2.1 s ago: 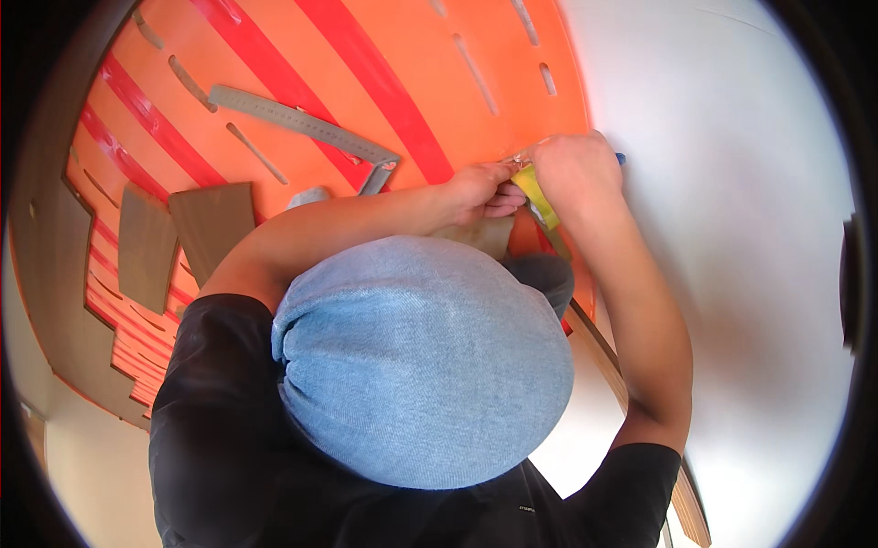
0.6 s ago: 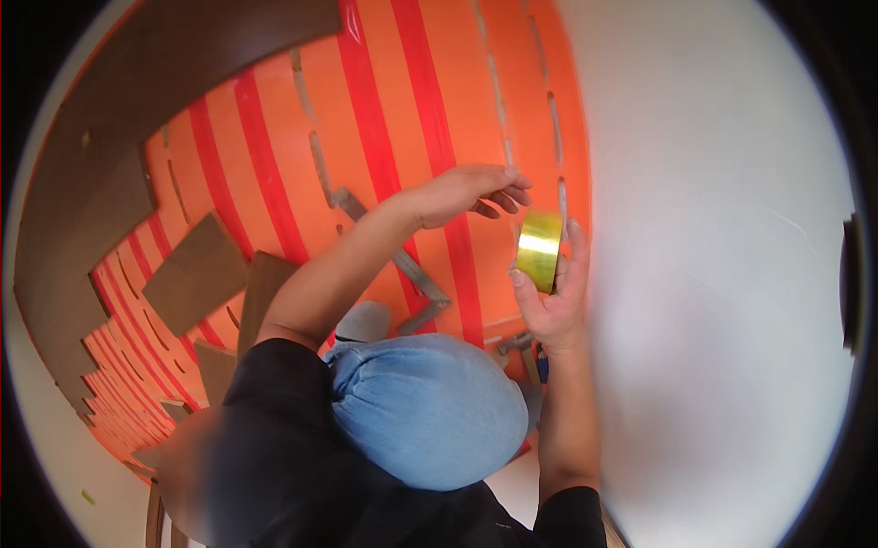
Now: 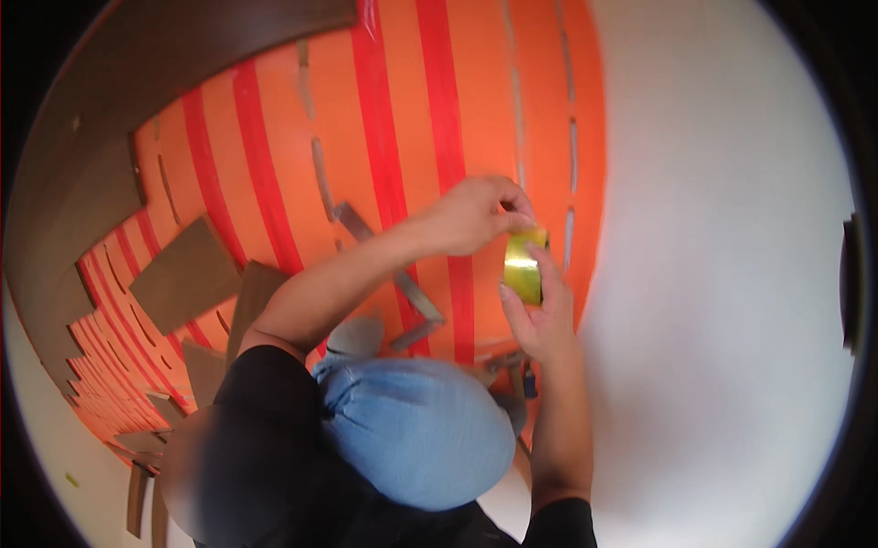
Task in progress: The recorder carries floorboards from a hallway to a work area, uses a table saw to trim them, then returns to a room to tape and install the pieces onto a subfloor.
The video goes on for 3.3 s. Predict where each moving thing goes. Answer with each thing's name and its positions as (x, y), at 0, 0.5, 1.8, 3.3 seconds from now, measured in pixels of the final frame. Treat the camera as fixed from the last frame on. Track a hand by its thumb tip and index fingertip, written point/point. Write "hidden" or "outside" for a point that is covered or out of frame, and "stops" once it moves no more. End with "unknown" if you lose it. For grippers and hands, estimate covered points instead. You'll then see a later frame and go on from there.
yellow tape roll: (525, 266) (551, 151) hidden (545, 135)
left hand: (531, 225)/(525, 219) outside outside (551, 3)/outside
right hand: (507, 291)/(530, 243) (540, 162)/(555, 132) (540, 102)/(556, 99) (541, 101)/(556, 98)

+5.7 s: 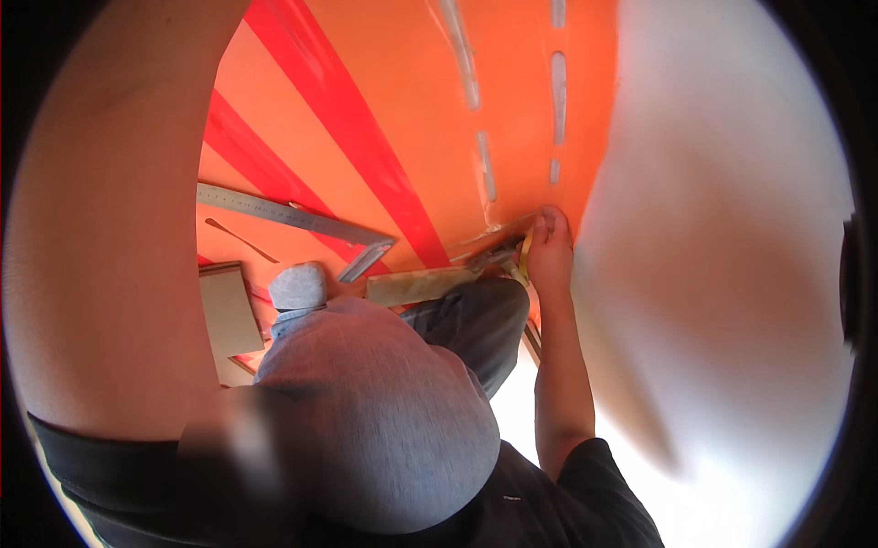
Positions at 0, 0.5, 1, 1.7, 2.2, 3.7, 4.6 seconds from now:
right hand: (541, 220)/(542, 211) (537, 208)/(539, 204) (530, 205)/(538, 195) (525, 237)/(544, 221) (524, 255)/(539, 239) stops

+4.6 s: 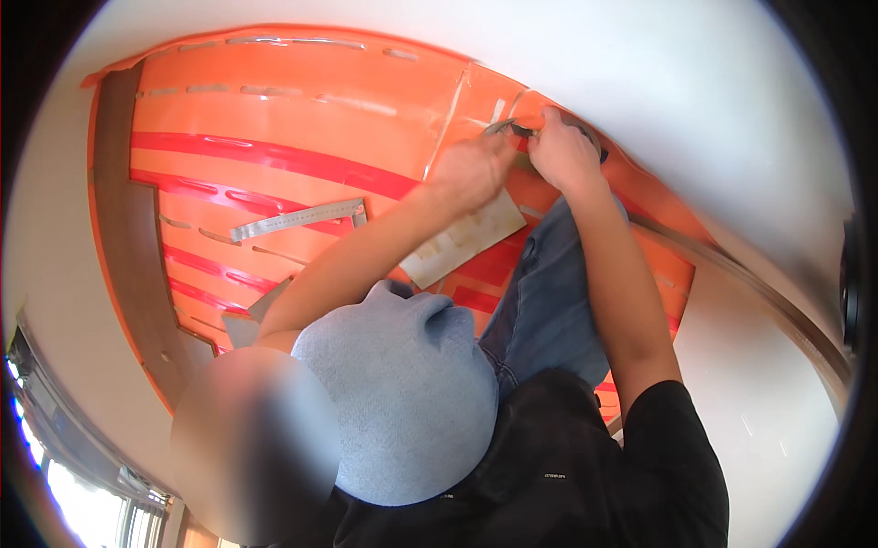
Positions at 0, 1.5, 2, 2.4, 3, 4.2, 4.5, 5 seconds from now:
yellow tape roll: (573, 137) (563, 143) (553, 147) (557, 146) (556, 148) (575, 144) (637, 257) hidden
blue utility knife: hidden hidden (505, 131) (494, 128) hidden (445, 152) stops
claw hammer: (510, 145) (480, 174) stops
short brown floorboard: (270, 300) (270, 300) (270, 300) (270, 300) (270, 300) (270, 300) (270, 300) (306, 345)
left hand: (504, 154)/(502, 141) (545, 151)/(540, 128) (500, 119)/(486, 110) (491, 132)/(496, 103) (508, 139)/(514, 124) (534, 126)/(537, 111) (510, 109)/(510, 94) (307, 350)/(285, 345)
right hand: (541, 135)/(553, 119) (567, 163)/(552, 131) (541, 150)/(550, 139) (543, 156)/(544, 133) (541, 157)/(546, 138) (548, 157)/(555, 129) (629, 279)/(636, 240) (631, 302)/(640, 285)

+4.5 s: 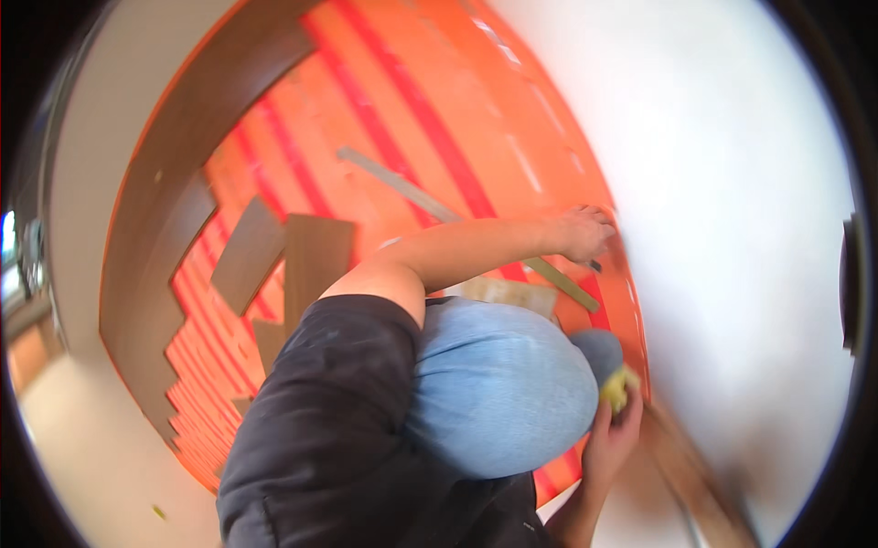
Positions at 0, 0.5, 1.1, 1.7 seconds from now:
short brown floorboard: (318, 263) (305, 289) (322, 280) (247, 388)
left hand: (597, 248)/(602, 238) (305, 290)/(290, 270) (314, 288)/(278, 270) (236, 398)/(249, 382)
right hand: (607, 401)/(623, 380) (567, 432)/(580, 424) (500, 286)/(503, 256) (499, 217)/(500, 187)

